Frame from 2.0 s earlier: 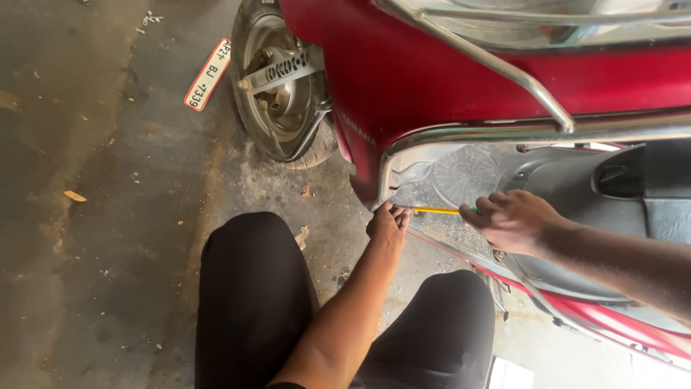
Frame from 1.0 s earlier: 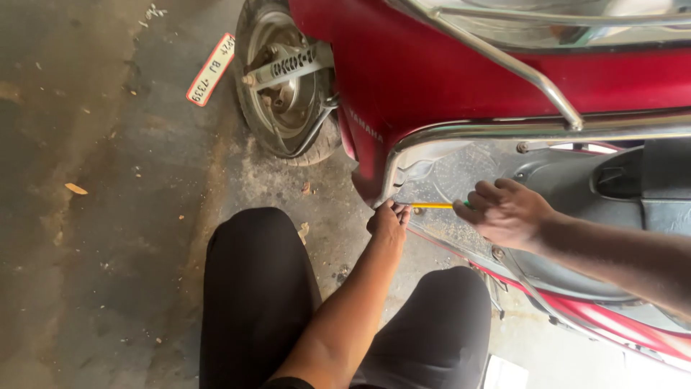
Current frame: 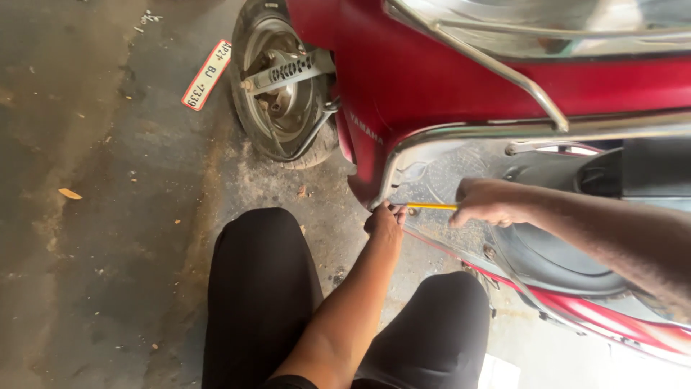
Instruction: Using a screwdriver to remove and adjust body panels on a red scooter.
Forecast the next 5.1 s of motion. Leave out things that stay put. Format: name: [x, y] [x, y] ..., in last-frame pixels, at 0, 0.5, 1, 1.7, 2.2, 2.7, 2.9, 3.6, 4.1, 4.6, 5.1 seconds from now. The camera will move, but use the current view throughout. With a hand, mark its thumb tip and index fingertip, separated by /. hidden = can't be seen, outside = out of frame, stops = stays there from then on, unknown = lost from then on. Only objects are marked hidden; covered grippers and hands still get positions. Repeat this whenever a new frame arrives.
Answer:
yellow screwdriver with green handle: [441, 206] [437, 202] [436, 209] [436, 209] [442, 202] [443, 198] [444, 200] [446, 195] [443, 198] [445, 189] [450, 201]
left hand: [386, 200]/[390, 207] [385, 201]/[388, 210] [383, 199]/[389, 206] [384, 196]/[387, 203] [381, 201]/[384, 209] [392, 202]/[351, 174] stops
right hand: [458, 223]/[459, 212] [476, 211]/[457, 195] [455, 205]/[454, 211] [476, 226]/[452, 203] [464, 212]/[465, 200] [456, 195]/[462, 199] [467, 204]/[463, 194] [468, 196]/[472, 193] [469, 199]/[463, 191] [460, 186]/[483, 192] [468, 210]/[478, 206]

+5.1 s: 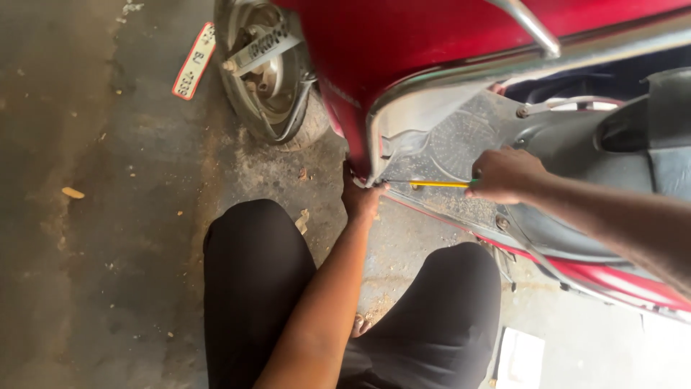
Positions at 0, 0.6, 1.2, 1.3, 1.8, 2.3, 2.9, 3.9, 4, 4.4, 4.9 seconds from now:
yellow screwdriver with green handle: [447, 185] [438, 194] [444, 202] [448, 203] [446, 191] [439, 183] [440, 186] [438, 189] [440, 190] [436, 189] [433, 193]
left hand: [388, 185]/[345, 159] [382, 187]/[346, 157] [380, 189]/[348, 148] [380, 190]/[350, 149] [383, 187]/[353, 149] [382, 189]/[351, 150] [379, 188]/[350, 147] [377, 191]/[360, 163] [378, 191]/[357, 158] [380, 191]/[355, 152] [380, 188]/[352, 150]
right hand: [466, 193]/[477, 188] [463, 198]/[455, 182] [473, 209]/[465, 203] [469, 204]/[468, 211] [470, 195]/[465, 187] [471, 186]/[471, 171] [458, 191]/[458, 174] [472, 193]/[459, 182] [466, 197]/[462, 184] [455, 196]/[458, 186] [462, 205]/[457, 184]

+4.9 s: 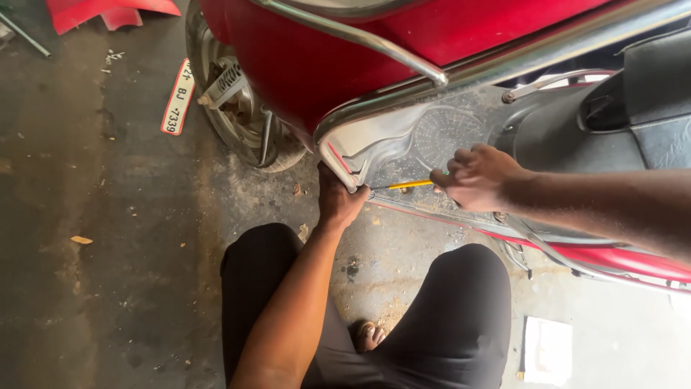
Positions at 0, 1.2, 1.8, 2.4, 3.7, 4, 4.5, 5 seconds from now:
yellow screwdriver with green handle: [419, 184] [436, 200] [438, 196] [421, 182] [431, 191] [419, 177] stops
right hand: [451, 192]/[443, 171] [465, 217]/[455, 197] [466, 210]/[456, 192] [456, 182]/[437, 171] [450, 191]/[463, 192] [457, 167]/[444, 163] [460, 169]/[442, 163] [439, 167]/[435, 169]

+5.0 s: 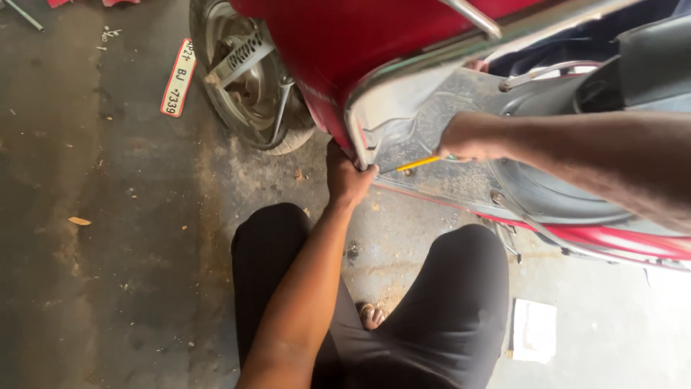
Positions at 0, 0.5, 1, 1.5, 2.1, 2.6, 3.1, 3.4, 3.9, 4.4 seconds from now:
yellow screwdriver with green handle: [425, 162] [434, 176] [442, 190] [431, 181] [435, 172] [443, 190] [470, 199] [472, 197] [491, 190] [483, 185]
left hand: [377, 167]/[347, 135] [384, 173]/[360, 138] [381, 175]/[352, 138] [382, 178]/[354, 139] [379, 176]/[350, 150] [389, 179]/[353, 147] [415, 157]/[363, 120] [416, 155]/[365, 123] [408, 158]/[344, 113] [396, 158]/[352, 119]
right hand: [442, 156]/[438, 158] [455, 187]/[452, 176] [468, 205]/[463, 193] [476, 196]/[452, 179] [488, 164]/[475, 154] [465, 189]/[458, 184] [487, 230]/[490, 212] [489, 227]/[490, 210] [511, 211]/[511, 196] [512, 206]/[503, 190]

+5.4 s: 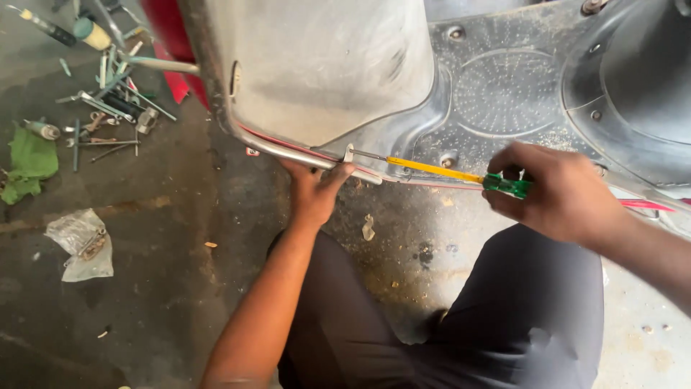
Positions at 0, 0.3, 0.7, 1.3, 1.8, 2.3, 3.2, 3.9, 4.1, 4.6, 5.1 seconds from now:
yellow screwdriver with green handle: [443, 172] [441, 174] [441, 177] [452, 155] [444, 148] [479, 74] outside outside outside outside [520, 2]
left hand: [347, 166]/[291, 135] [333, 179]/[308, 148] [334, 175]/[329, 173] [315, 171]/[223, 141] [298, 104]/[142, 38] outside outside outside outside outside [302, 50]/outside
right hand: [489, 197]/[497, 173] [496, 194]/[481, 174] [489, 202]/[479, 178] [489, 171]/[494, 154] [485, 190]/[489, 159] [542, 133]/[554, 100] outside outside outside outside [561, 85]/[571, 58]

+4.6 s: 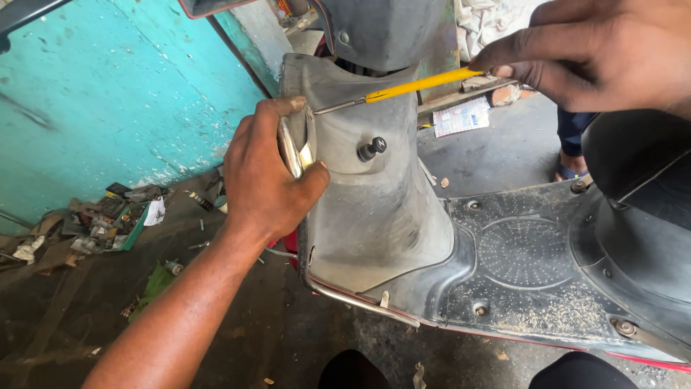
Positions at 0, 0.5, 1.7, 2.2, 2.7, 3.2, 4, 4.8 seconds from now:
yellow screwdriver with green handle: [436, 81] [464, 177] [391, 372] [396, 372] [409, 384] [417, 367] [378, 265] [363, 251]
left hand: [314, 166]/[291, 105] [319, 215]/[263, 174] [355, 373]/[380, 359] [362, 382]/[389, 367] [375, 387]/[399, 374] [342, 366]/[349, 368] [307, 216]/[227, 207] [300, 209]/[231, 205]
right hand: [521, 72]/[491, 59] [503, 225]/[506, 208] outside/[455, 365] outside/[462, 366] outside/[440, 384] outside/[458, 373] [424, 300]/[417, 278] [405, 278]/[393, 254]

